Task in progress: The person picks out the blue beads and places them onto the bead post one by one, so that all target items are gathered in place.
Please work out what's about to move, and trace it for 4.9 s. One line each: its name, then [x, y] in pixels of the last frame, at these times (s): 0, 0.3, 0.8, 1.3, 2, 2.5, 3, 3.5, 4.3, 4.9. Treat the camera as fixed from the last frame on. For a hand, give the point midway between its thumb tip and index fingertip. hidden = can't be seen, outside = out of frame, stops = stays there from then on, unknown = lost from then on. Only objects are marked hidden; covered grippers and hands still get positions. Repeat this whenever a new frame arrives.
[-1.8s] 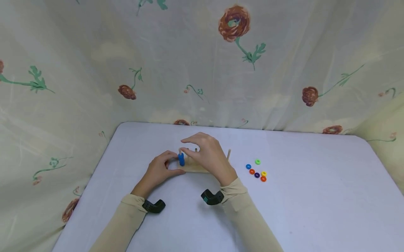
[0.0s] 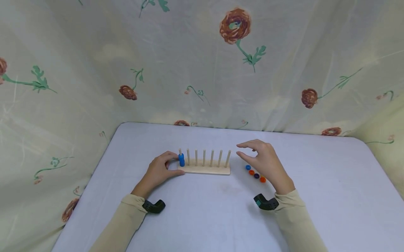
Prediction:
blue bead: [248, 167] [248, 167] [248, 167] [248, 167] [247, 167] [246, 165] [246, 164] [244, 153] [208, 144] [183, 148]
right hand: [239, 149] [245, 154] [249, 164] [248, 165] [249, 165] [247, 163] [247, 161] [245, 152] [211, 144] [188, 146]

